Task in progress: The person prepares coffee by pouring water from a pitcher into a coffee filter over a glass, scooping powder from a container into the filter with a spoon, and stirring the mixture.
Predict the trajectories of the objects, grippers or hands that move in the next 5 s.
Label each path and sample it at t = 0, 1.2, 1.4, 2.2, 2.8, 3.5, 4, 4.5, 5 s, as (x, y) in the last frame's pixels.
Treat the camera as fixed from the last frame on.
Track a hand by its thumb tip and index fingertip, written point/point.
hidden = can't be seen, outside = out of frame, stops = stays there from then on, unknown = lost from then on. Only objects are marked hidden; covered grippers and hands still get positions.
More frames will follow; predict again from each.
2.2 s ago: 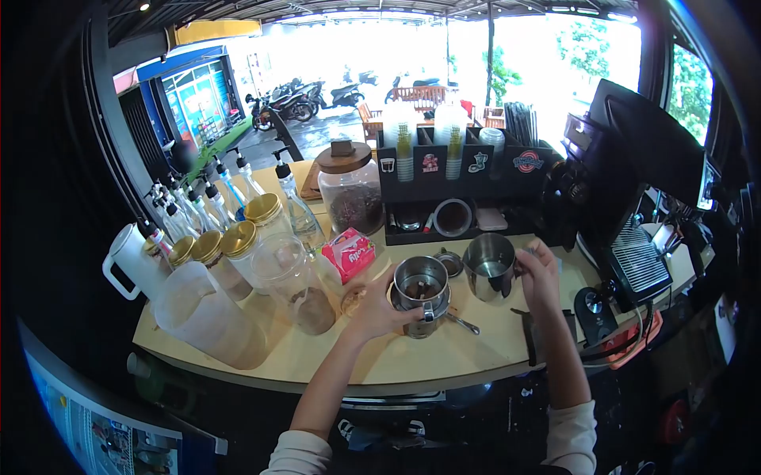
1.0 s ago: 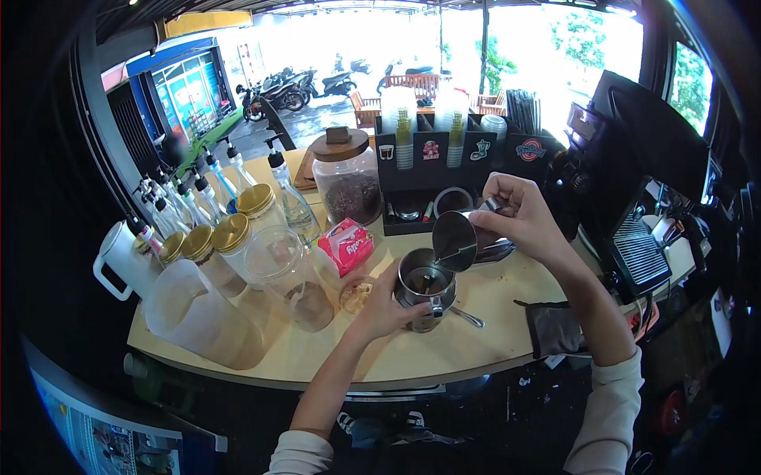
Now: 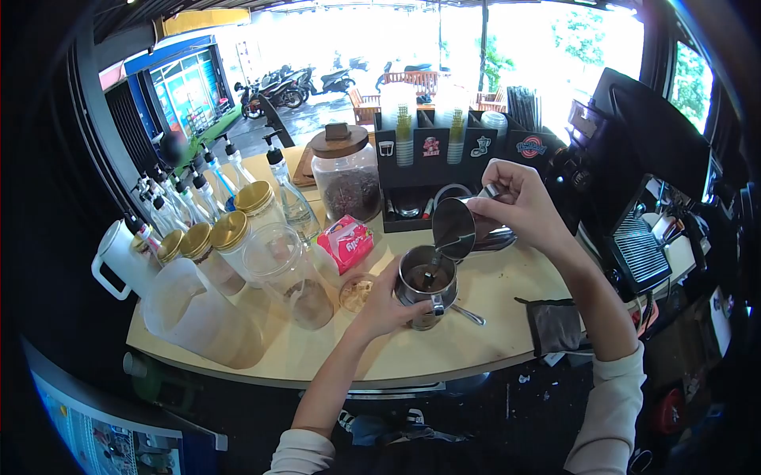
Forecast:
stainless steel pitcher: (471, 227) (478, 222) (495, 235) (501, 250) stops
metal spoon: (466, 313) (466, 313) (466, 313) (466, 313) (461, 295) (450, 256) (455, 259) (459, 260) (459, 266)
left hand: (433, 306)/(416, 253) (433, 306)/(416, 254) (433, 306)/(415, 254) (433, 307)/(410, 254) (434, 306)/(413, 254) (432, 306)/(415, 252) (429, 312)/(388, 250) (419, 302)/(394, 251) (445, 304)/(401, 252)
right hand: (470, 203)/(494, 198) (483, 197)/(504, 196) (511, 211)/(525, 218) (524, 257)/(529, 257) (499, 291)/(503, 290) (451, 255)/(452, 250) (454, 268)/(454, 258) (459, 262)/(458, 257) (459, 269)/(458, 261)

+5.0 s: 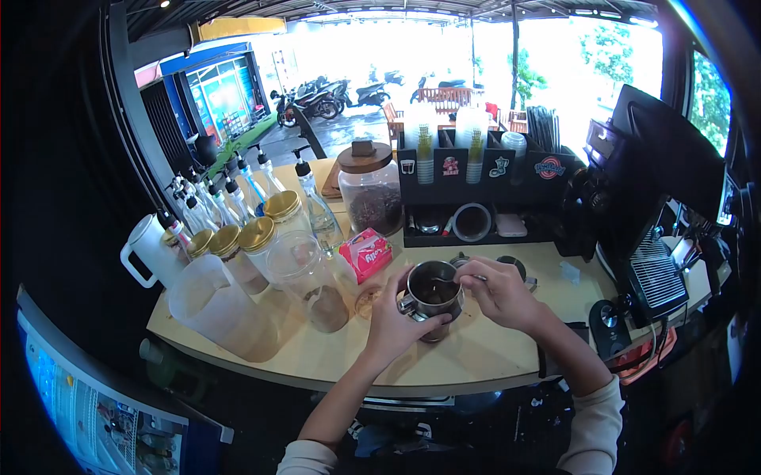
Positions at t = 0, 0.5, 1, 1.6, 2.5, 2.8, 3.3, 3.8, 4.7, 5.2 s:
metal spoon: (459, 280) (459, 279) (451, 279) (445, 286) (443, 288) (445, 287) (447, 279) stops
left hand: (449, 317)/(412, 265) (445, 318)/(419, 273) (447, 318)/(420, 275) (446, 317)/(419, 274) (445, 318)/(419, 274) (445, 317)/(419, 274) (445, 318)/(420, 275) (444, 319)/(421, 277) (429, 321)/(419, 268) (442, 319)/(402, 283)
right hand: (461, 284)/(461, 277) (460, 283)/(462, 275) (451, 280)/(455, 274) (450, 294)/(454, 286) (444, 295)/(447, 288) (447, 289)/(448, 284) (449, 278)/(451, 277) (450, 283)/(452, 277) (454, 280)/(455, 275) (449, 276)/(448, 273)

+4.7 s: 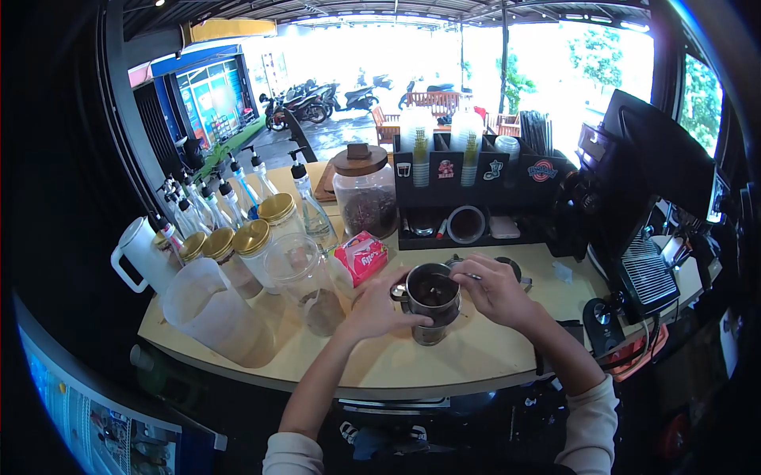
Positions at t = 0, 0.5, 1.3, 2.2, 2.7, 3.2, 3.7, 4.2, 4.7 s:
metal spoon: (454, 277) (449, 276) (450, 278) (449, 281) (450, 280) (452, 279) (455, 283) (446, 283) (440, 295)
left hand: (430, 322)/(418, 269) (443, 319)/(403, 284) (446, 318)/(397, 274) (450, 314)/(410, 267) (436, 324)/(418, 270) (434, 326)/(422, 268) (449, 315)/(412, 273) (430, 321)/(419, 268) (426, 317)/(427, 255)
right hand: (456, 280)/(457, 275) (451, 276)/(450, 273) (450, 280)/(448, 273) (449, 284)/(448, 280) (451, 285)/(448, 277) (455, 279)/(451, 276) (454, 285)/(455, 281) (447, 288)/(444, 281) (440, 303)/(435, 294)

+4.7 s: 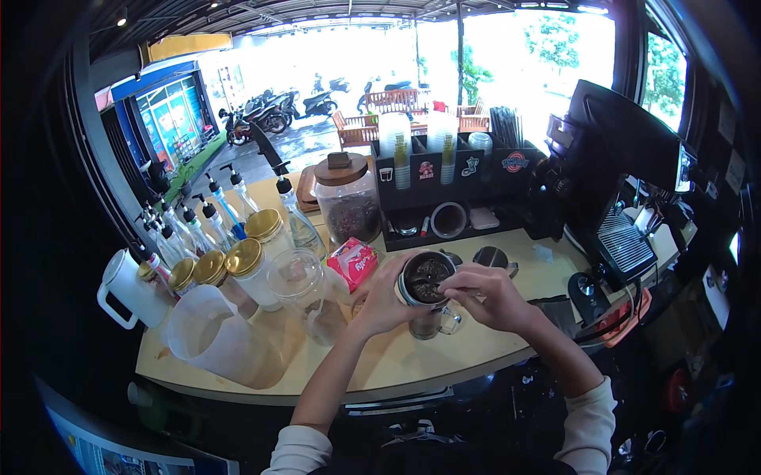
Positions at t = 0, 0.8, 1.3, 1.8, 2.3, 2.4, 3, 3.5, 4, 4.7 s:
metal spoon: (448, 289) (454, 271) (451, 276) (455, 266) (449, 273) (453, 268) (449, 264) (454, 258) (450, 265) (421, 269)
left hand: (433, 311)/(426, 254) (430, 304)/(429, 249) (434, 307)/(431, 251) (432, 309)/(425, 254) (431, 307)/(422, 254) (430, 308)/(423, 255) (429, 308)/(430, 255) (433, 302)/(416, 249) (439, 312)/(417, 265) (437, 275)/(435, 268)
right hand: (449, 296)/(443, 288) (459, 274)/(453, 274) (451, 281)/(449, 280) (457, 269)/(452, 269) (449, 277)/(447, 277) (455, 272)/(451, 268) (449, 268)/(448, 265) (456, 252)/(453, 258) (450, 266)/(447, 263) (476, 264)/(475, 250)

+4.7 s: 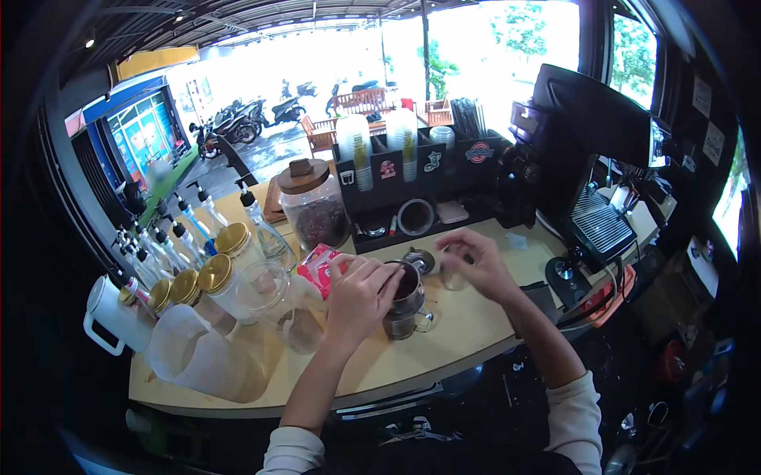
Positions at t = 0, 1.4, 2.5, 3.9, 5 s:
stainless steel pitcher: (457, 266) (420, 243) (412, 240) (417, 242) (460, 283)
metal spoon: (383, 271) (356, 266) (349, 261) (365, 271) (375, 271)
left hand: (400, 275)/(398, 268) (357, 260)/(357, 257) (349, 255)/(348, 249) (369, 268)/(369, 259) (372, 264)/(371, 261)
right hand: (439, 260)/(438, 247) (430, 227)/(444, 225) (418, 224)/(430, 218) (425, 225)/(438, 219) (481, 267)/(484, 264)

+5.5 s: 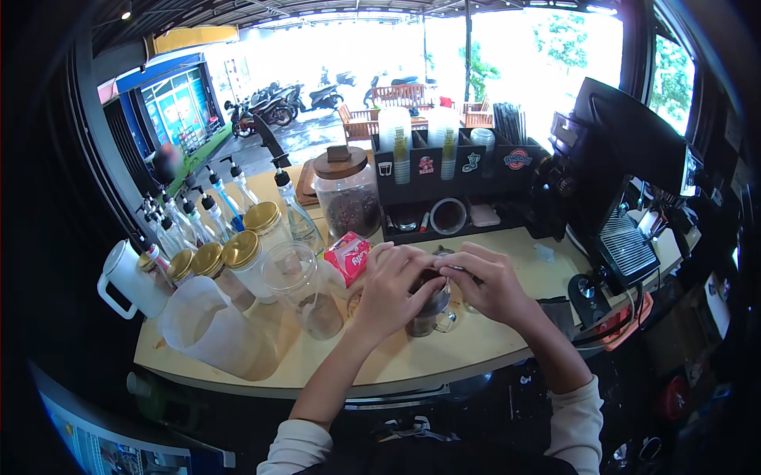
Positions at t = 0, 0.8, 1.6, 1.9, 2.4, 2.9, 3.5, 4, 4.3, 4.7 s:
metal coffee drip filter: (426, 289) (420, 283) (421, 284) (421, 282) (419, 270) (417, 266) (419, 271) (419, 272) (418, 266) (418, 261)
metal spoon: (438, 268) (444, 277) (445, 268) (444, 270) (449, 266) (446, 265) (446, 257) (435, 254) (432, 253) (442, 250)
left hand: (435, 284)/(431, 259) (437, 311)/(413, 269) (436, 309)/(412, 267) (436, 309)/(413, 264) (424, 298)/(413, 247) (418, 298)/(418, 242) (418, 303)/(422, 243) (417, 300)/(423, 244) (419, 297)/(419, 240) (424, 291)/(417, 235)
right hand: (444, 275)/(435, 260) (449, 277)/(446, 272) (450, 269)/(446, 266) (447, 269)/(443, 266) (450, 268)/(447, 261) (457, 265)/(449, 265) (451, 252)/(446, 254) (439, 256)/(434, 254) (437, 250)/(434, 251) (452, 245)/(446, 245)

